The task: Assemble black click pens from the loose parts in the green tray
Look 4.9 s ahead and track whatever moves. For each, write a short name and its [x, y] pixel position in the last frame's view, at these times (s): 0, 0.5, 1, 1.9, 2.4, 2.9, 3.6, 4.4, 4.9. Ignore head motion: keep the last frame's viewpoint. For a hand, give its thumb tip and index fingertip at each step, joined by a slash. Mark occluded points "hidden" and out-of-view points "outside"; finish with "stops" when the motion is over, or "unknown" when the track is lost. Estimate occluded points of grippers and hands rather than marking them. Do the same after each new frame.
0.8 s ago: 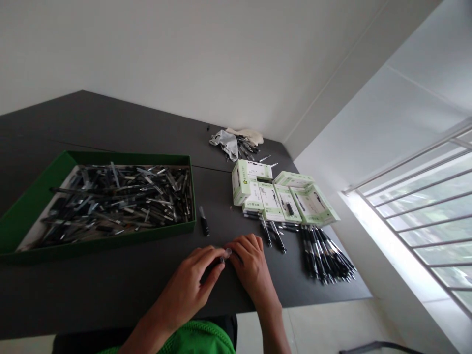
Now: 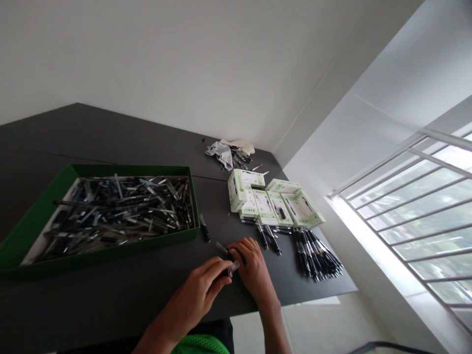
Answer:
clear pen barrel with black grip: [229, 268] [227, 273] [221, 273] [202, 249] [190, 237] [181, 229] [169, 216] [81, 194] [78, 195]
left hand: [228, 276]/[238, 268] [229, 279]/[236, 270] [226, 278]/[231, 272] [208, 251]/[209, 243] [196, 235]/[199, 233] [188, 228]/[188, 218] [173, 224]/[167, 207] [96, 197]/[95, 189] [94, 196]/[92, 189]
right hand: [231, 249]/[226, 252] [261, 237]/[257, 235] [260, 239]/[260, 239] [265, 243]/[261, 239] outside unknown

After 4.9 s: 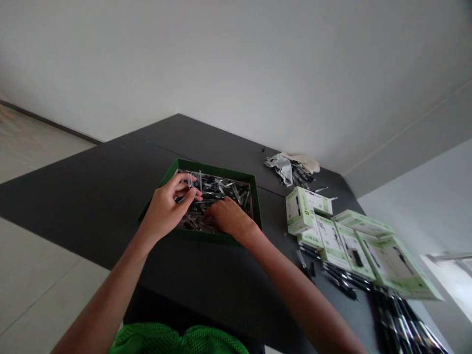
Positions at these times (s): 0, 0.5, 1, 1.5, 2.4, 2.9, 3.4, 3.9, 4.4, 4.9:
clear pen barrel with black grip: [190, 184] [192, 184] [192, 184] [192, 185] [193, 185] [185, 185] [194, 194] [193, 199] [202, 190] [215, 213]
black ink refill: hidden hidden hidden hidden hidden [208, 194] [231, 173] [223, 183] [200, 158] [210, 176]
black ink refill: hidden hidden hidden hidden hidden hidden hidden hidden [291, 169] [280, 222]
left hand: [200, 188]/[196, 181] [201, 188]/[197, 182] [202, 188]/[198, 182] [201, 188]/[197, 181] [202, 189]/[198, 182] [193, 182]/[190, 175] [208, 193]/[209, 183] [209, 199]/[212, 186] [207, 194]/[209, 187] [221, 208]/[225, 197]
right hand: [206, 220]/[205, 220] [208, 218]/[208, 218] [209, 208]/[207, 214] [209, 209]/[210, 216] [211, 216]/[213, 216] [216, 203]/[212, 202] [237, 171]/[231, 173] [235, 175]/[229, 175] [273, 164]/[255, 170] [272, 222]/[261, 229]

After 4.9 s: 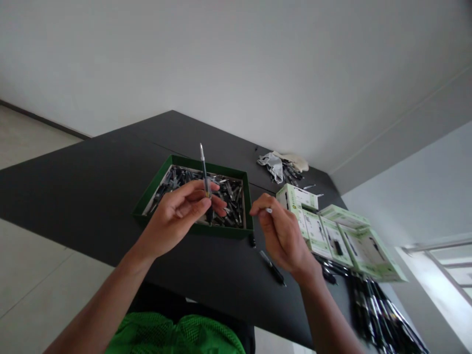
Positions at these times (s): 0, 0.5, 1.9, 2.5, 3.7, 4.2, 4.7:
clear pen barrel with black grip: [209, 205] [262, 245] [308, 254] stops
clear pen barrel with black grip: [273, 268] hidden [281, 270] [281, 273] [266, 260] [254, 261] [261, 252]
black ink refill: [204, 170] [264, 232] [303, 239] stops
black ink refill: [267, 210] [291, 260] [374, 295] [372, 302] [280, 243] [269, 230] [267, 240]
left hand: [214, 199]/[218, 190] [272, 257]/[262, 233] [270, 276]/[284, 274] [268, 268]/[274, 270] [272, 248]/[277, 252] [262, 245]/[266, 254] [266, 252]/[269, 252]
right hand: [260, 211]/[250, 217] [264, 250]/[263, 248] [365, 276]/[340, 266] [355, 284]/[340, 272] [295, 242]/[285, 240] [282, 257]/[265, 254] [279, 265]/[279, 253]

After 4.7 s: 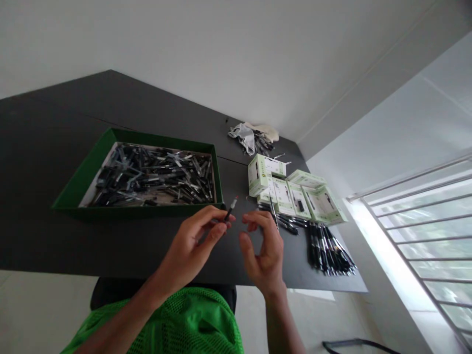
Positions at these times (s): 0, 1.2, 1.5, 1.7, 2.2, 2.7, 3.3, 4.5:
clear pen barrel with black grip: [276, 218] [276, 218] [276, 218] [276, 218] [276, 218] [273, 213] [220, 218] [100, 158]
clear pen barrel with black grip: [221, 223] [216, 234] hidden hidden hidden hidden hidden [233, 226]
black ink refill: [272, 205] [272, 205] [272, 205] [272, 205] [272, 205] [270, 204] [229, 211] [117, 134]
black ink refill: [230, 210] [267, 234] [237, 231] [261, 215] [241, 213] stops
left hand: [228, 222]/[233, 221] [227, 233]/[232, 235] [214, 242]/[228, 237] [201, 236]/[215, 236] [227, 242]/[236, 239] [240, 243]/[254, 236] [220, 225]/[231, 214] [103, 137]/[122, 164]
right hand: [243, 231]/[242, 221] [296, 233]/[280, 245] [270, 226]/[256, 240] [269, 211]/[262, 217] [243, 210]/[241, 208] [274, 213]/[274, 215] [219, 224]/[219, 234] [173, 168]/[170, 170]

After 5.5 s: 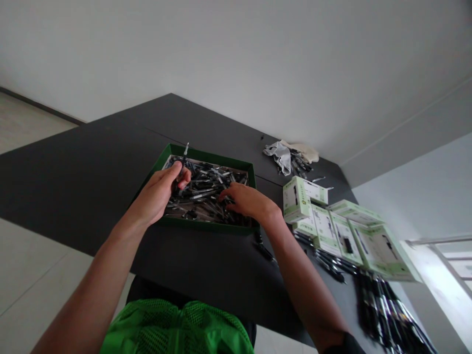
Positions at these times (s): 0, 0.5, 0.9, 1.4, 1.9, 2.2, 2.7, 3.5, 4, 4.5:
clear pen barrel with black grip: [179, 177] [186, 173] [186, 176] [231, 190] [239, 185] [220, 169] [217, 169] [228, 182] [228, 175] [235, 184]
black ink refill: [184, 157] [186, 155] [191, 160] [227, 166] [231, 157] [218, 149] [212, 151] [219, 158] [217, 154] [224, 162]
left hand: [184, 160]/[188, 181] [185, 160]/[189, 181] [188, 164]/[194, 175] [219, 171]/[219, 187] [224, 161]/[219, 179] [213, 156]/[214, 176] [210, 154]/[213, 175] [214, 156]/[214, 175] [214, 162]/[215, 174] [218, 171]/[221, 180]
right hand: [227, 207]/[219, 201] [215, 205]/[209, 207] [201, 206]/[198, 208] [348, 203]/[333, 201] [257, 185]/[246, 182] [233, 186]/[233, 180] [243, 190]/[225, 193] [228, 191]/[216, 189] [245, 169]/[229, 169] [317, 153]/[311, 158]

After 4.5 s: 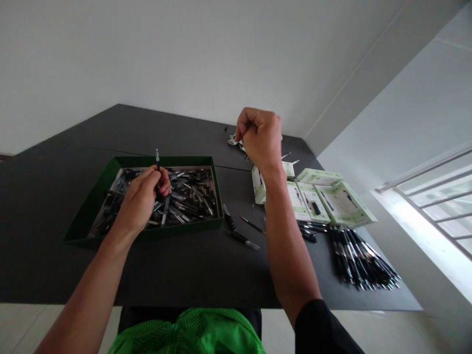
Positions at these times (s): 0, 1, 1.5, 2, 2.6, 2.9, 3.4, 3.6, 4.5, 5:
clear pen barrel with black grip: [159, 181] [172, 186] [177, 186] [181, 189] [174, 182] [172, 181] [142, 175] [143, 176] [150, 186] [208, 226]
black ink refill: [158, 162] [177, 167] [184, 173] [189, 181] [182, 172] [181, 173] [152, 162] [153, 163] [159, 174] [224, 223]
small metal spring: hidden hidden hidden hidden hidden hidden hidden hidden [275, 174] [236, 216]
left hand: [162, 173]/[166, 181] [177, 176]/[182, 188] [182, 180]/[187, 192] [189, 188]/[190, 195] [179, 182]/[182, 190] [178, 183]/[180, 192] [152, 173]/[157, 183] unknown
right hand: [250, 130]/[242, 137] [296, 233]/[289, 238] [287, 229]/[284, 229] [279, 225]/[276, 224] [182, 274]/[178, 266] [178, 263]/[175, 257] [265, 170]/[261, 172] [286, 178]/[283, 180] [275, 174]/[275, 178] [243, 211]/[238, 212]

